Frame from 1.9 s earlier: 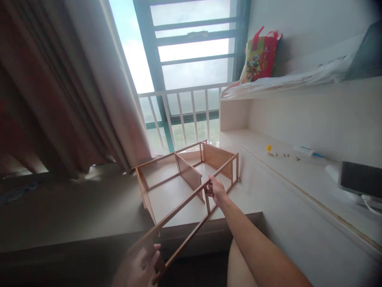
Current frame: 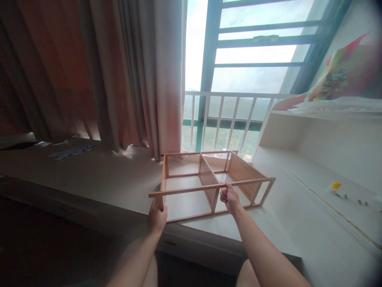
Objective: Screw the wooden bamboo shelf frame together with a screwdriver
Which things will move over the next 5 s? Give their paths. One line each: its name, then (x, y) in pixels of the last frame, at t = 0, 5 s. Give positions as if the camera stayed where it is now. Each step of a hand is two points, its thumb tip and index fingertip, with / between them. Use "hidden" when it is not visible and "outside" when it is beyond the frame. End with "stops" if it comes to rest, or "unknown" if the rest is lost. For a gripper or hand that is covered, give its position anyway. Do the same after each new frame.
ladder-shaped bamboo side frame: (214, 200) (179, 194)
bamboo shelf body with three panels: (206, 175) (183, 169)
right hand: (227, 180)/(229, 192) (343, 194)/(347, 195)

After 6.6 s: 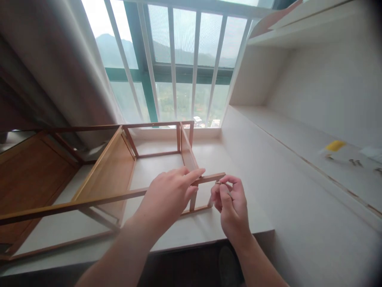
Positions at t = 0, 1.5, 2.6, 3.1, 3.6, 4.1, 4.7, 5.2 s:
metal hex key screwdriver: (227, 190) (209, 205) (212, 198) (212, 193) (222, 193) (225, 195) (216, 195) (214, 190)
small metal screw: (217, 183) (201, 185) (202, 182) stops
left hand: (195, 188)/(204, 173) (197, 184)/(204, 171) (197, 183)/(203, 170) (197, 182)/(204, 170) (199, 183)/(204, 170) stops
right hand: (224, 188)/(221, 186) (203, 195)/(203, 188) (204, 188)/(205, 187) (204, 184)/(205, 197) (215, 190)/(218, 191) (223, 196)/(222, 202) (223, 195)/(210, 190) (215, 197)/(212, 184)

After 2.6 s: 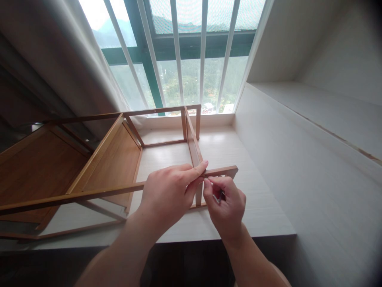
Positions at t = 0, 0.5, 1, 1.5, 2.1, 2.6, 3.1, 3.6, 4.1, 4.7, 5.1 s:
metal hex key screwdriver: (217, 199) (217, 193) (229, 194) (234, 199) (222, 198) (219, 191) (218, 191) (210, 184) (208, 195) (218, 203) (213, 198)
left hand: (198, 179)/(207, 164) (199, 178)/(208, 164) (201, 180)/(208, 164) (205, 180)/(208, 164) (204, 179)/(208, 164) (205, 179)/(208, 164) (205, 180)/(207, 164) (204, 179)/(208, 164) (203, 179)/(209, 164) (206, 182)/(209, 164) (207, 180)/(210, 164)
right hand: (207, 185)/(208, 185) (207, 182)/(208, 197) (221, 190)/(225, 191) (231, 199)/(229, 207) (230, 199)/(214, 191) (220, 199)/(216, 184) (216, 198)/(213, 184) (213, 189)/(216, 220) (219, 190)/(217, 214) (230, 179)/(220, 199) (228, 188)/(222, 208)

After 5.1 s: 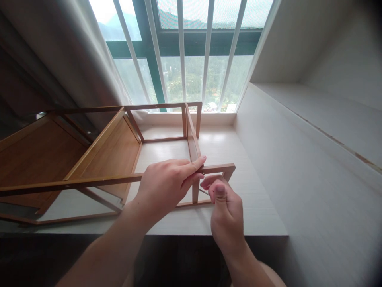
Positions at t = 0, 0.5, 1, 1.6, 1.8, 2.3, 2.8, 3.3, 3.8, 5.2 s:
bamboo shelf body with three panels: (114, 151) (114, 151) (113, 151) (114, 151) (113, 152) (114, 152) (114, 151) (114, 151) (114, 150) (105, 151)
metal hex key screwdriver: (205, 192) (215, 194) (218, 194) (218, 191) (217, 192) (214, 192) (215, 192) (212, 189) (213, 189) (188, 257)
left hand: (201, 175)/(205, 159) (200, 174)/(205, 159) (197, 174)/(205, 159) (194, 176)/(203, 158) (194, 173)/(203, 160) (194, 174)/(201, 167) (193, 171)/(202, 166) (193, 171)/(202, 168) (193, 171)/(203, 166) (192, 280)/(193, 269)
right hand: (220, 184)/(214, 203) (221, 182)/(211, 188) (204, 180)/(205, 176) (202, 179)/(207, 178) (203, 179)/(204, 177) (201, 179)/(203, 177) (200, 178)/(206, 177) (201, 176)/(201, 180) (202, 175)/(203, 176) (208, 255)/(184, 239)

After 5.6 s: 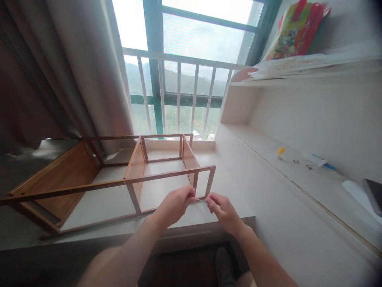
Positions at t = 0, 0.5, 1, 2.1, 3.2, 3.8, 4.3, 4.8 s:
metal hex key screwdriver: (201, 199) (203, 179) (204, 173) (206, 174) (206, 173) (209, 173) (207, 175) (205, 173)
left hand: (195, 197)/(193, 200) (199, 174)/(197, 177) (194, 170)/(203, 163) (194, 173)/(204, 164) (195, 171)/(204, 163) (196, 171)/(204, 163) (197, 171)/(205, 163) (200, 171)/(204, 163)
right hand: (207, 199)/(210, 210) (208, 179)/(209, 194) (207, 179)/(212, 187) (208, 180)/(213, 187) (209, 174)/(212, 187) (209, 177)/(215, 188) (207, 180)/(215, 187) (206, 176)/(212, 188)

